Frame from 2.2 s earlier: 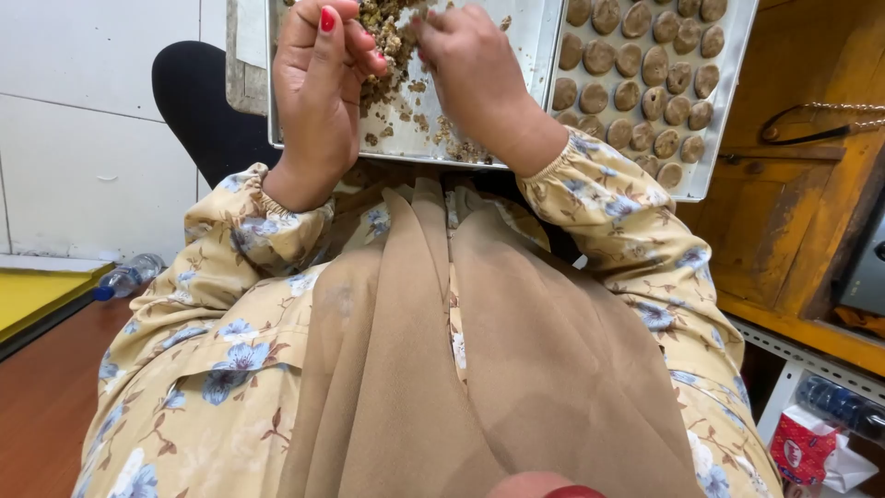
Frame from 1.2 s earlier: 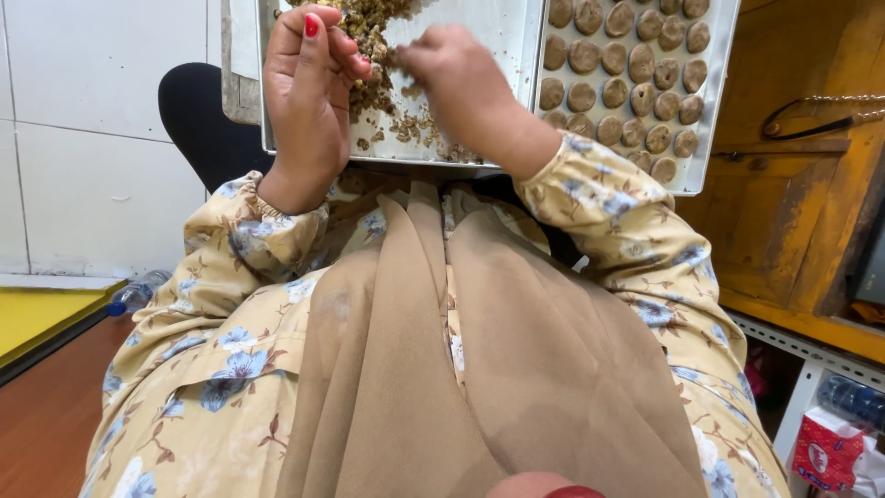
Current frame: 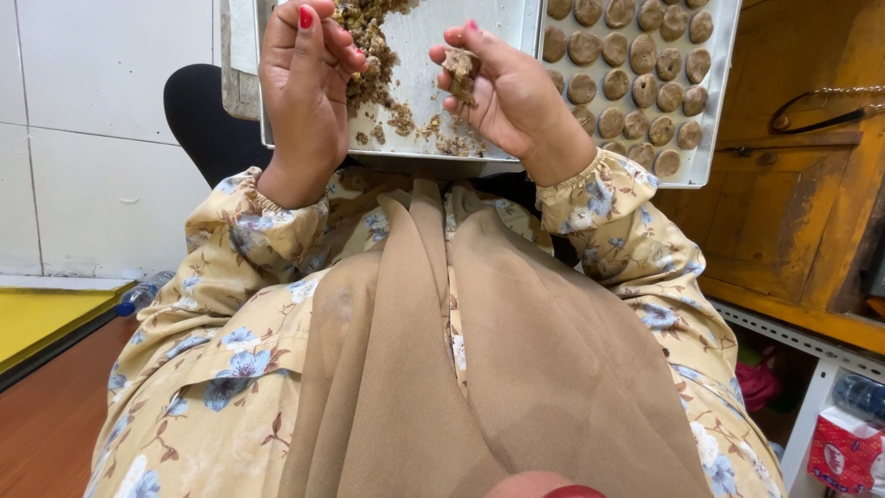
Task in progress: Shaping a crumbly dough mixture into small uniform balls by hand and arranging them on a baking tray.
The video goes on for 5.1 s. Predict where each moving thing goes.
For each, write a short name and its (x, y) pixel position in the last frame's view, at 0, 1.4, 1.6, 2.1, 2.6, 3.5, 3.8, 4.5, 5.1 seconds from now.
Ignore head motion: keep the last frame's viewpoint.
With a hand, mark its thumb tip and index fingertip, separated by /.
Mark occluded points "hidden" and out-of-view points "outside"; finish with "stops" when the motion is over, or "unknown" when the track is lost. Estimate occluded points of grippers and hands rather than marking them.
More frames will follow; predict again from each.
brown dough piece: (460, 75) hidden hidden hidden (487, 71) (448, 99) (484, 87) (491, 93) hidden
left hand: (305, 19)/(330, 16) (306, 22)/(329, 17) (304, 20)/(328, 18) (305, 22)/(328, 16) (305, 22)/(327, 20) (305, 21)/(327, 20) (306, 23)/(325, 18) (306, 23)/(326, 20) (451, 39)/outside
right hand: (469, 28)/(450, 39) (464, 46)/(441, 41) (468, 40)/(438, 37) (467, 41)/(430, 49) (502, 14)/(458, 62) (450, 79)/(418, 83) (466, 52)/(457, 76) (474, 41)/(478, 94) (469, 68)/outside

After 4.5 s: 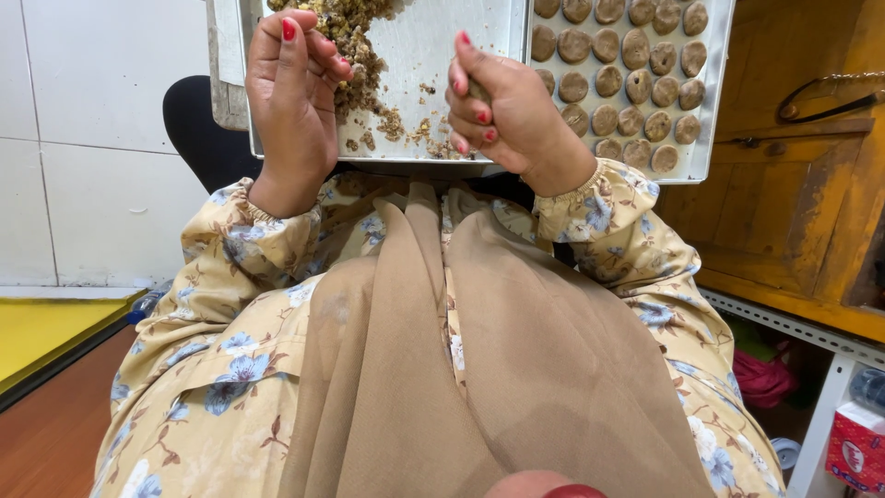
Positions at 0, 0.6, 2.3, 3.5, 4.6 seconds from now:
left hand: (290, 30)/(310, 27) (434, 40)/outside (374, 96)/outside (334, 47)/outside (400, 106)/outside
right hand: (459, 41)/(464, 94) (451, 68)/outside unknown

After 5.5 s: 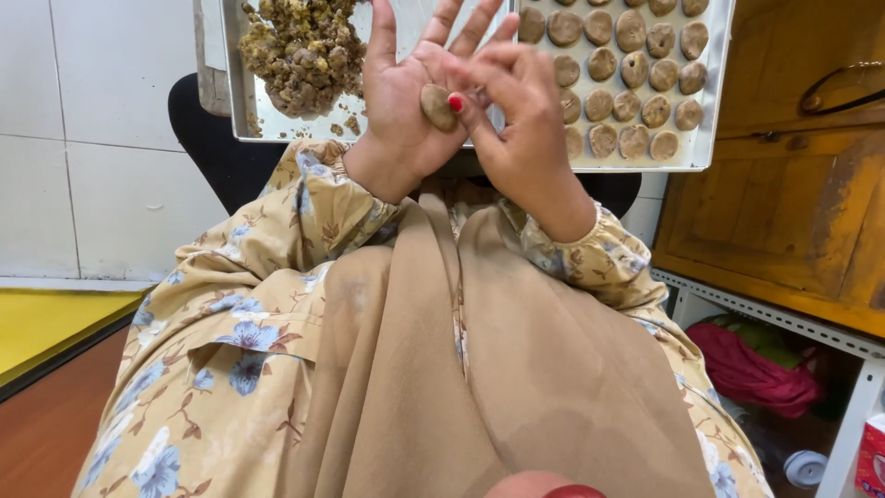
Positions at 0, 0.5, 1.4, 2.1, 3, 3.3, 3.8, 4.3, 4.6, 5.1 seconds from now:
brown dough piece: (438, 107) (461, 99) (505, 85) (505, 77) (521, 71) (522, 75) (511, 82) (520, 85) (512, 81) (541, 83)
left hand: (377, 2)/outside (372, 29)/outside (492, 83)/(500, 60) (494, 76)/(498, 49) (513, 92)/(508, 65) (512, 96)/(511, 61) (505, 92)/(508, 69) (511, 97)/(511, 74) (507, 90)/(504, 75) (507, 92)/(511, 67)
right hand: (461, 89)/(453, 57) (442, 40)/outside (494, 100)/(510, 61) (506, 103)/(537, 27) (530, 93)/(542, 57) (523, 96)/(535, 57) (517, 97)/(518, 52) (529, 96)/(536, 61) (516, 98)/(530, 51) (541, 93)/(551, 65)

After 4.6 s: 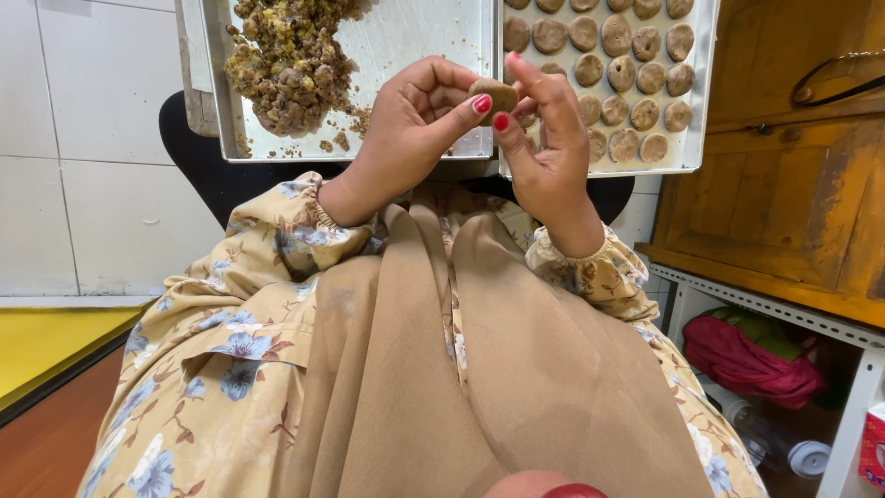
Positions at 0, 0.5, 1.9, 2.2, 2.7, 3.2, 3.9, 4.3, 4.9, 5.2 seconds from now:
brown dough piece: (494, 95) (523, 95) (520, 128) (694, 113) (693, 142) (687, 147) (678, 144) stops
left hand: (488, 105)/(485, 90) (489, 107)/(492, 81) (492, 138)/(496, 115) (439, 107)/(439, 94) (430, 96)/(427, 85) (427, 97)/(426, 88) (390, 89)/(387, 73) (321, 53)/(321, 37) (207, 35)/(264, 34) (212, 36)/(270, 36)
right hand: (498, 112)/(510, 66) (524, 106)/(533, 78) (535, 132)/(542, 115) (694, 118)/(706, 103) (696, 147)/(702, 137) (696, 148)/(704, 130) (705, 126)/(725, 106) (464, 127)/(461, 101) (358, 8)/outside outside/(387, 3)

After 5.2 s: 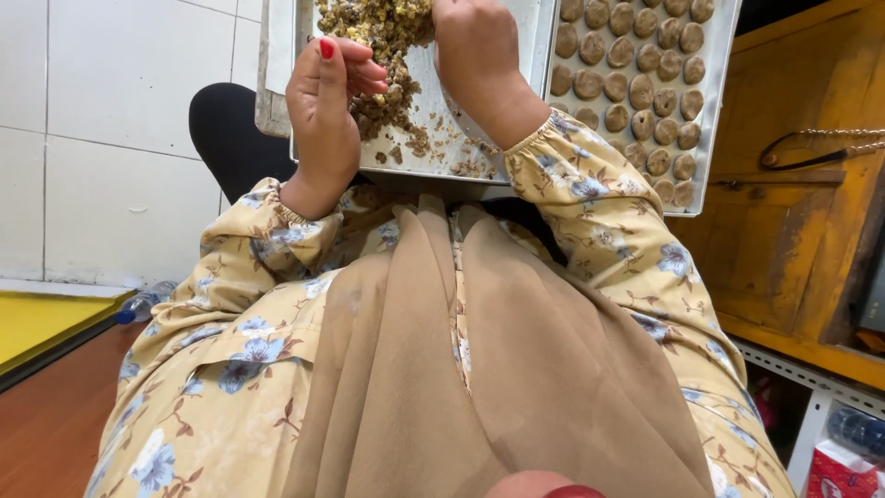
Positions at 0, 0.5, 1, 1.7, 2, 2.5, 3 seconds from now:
brown dough piece: hidden hidden (438, 87) (457, 101) (485, 106) (508, 126) (542, 125)
left hand: (326, 50)/(368, 56) (324, 45)/(365, 52) (322, 47)/(364, 53) (333, 51)/(371, 58) (398, 73)/(405, 73) (489, 140)/(498, 114) (463, 125)/(476, 109)
right hand: (472, 30)/(450, 37) (406, 31)/(432, 24) (441, 85)/(441, 90) (469, 101)/(459, 94) (502, 113)/(494, 94) (499, 141)/(496, 119) (528, 134)/(522, 119)

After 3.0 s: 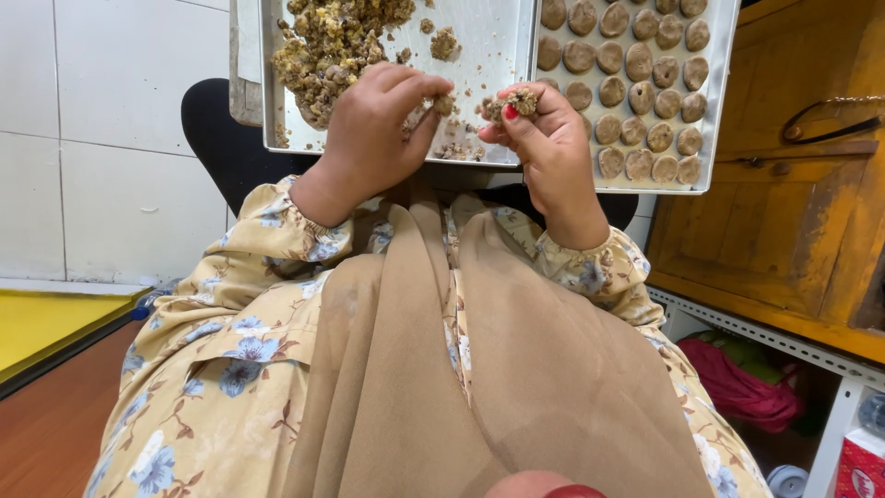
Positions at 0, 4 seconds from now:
right hand: (503, 112)/(497, 97) (482, 86)/outside

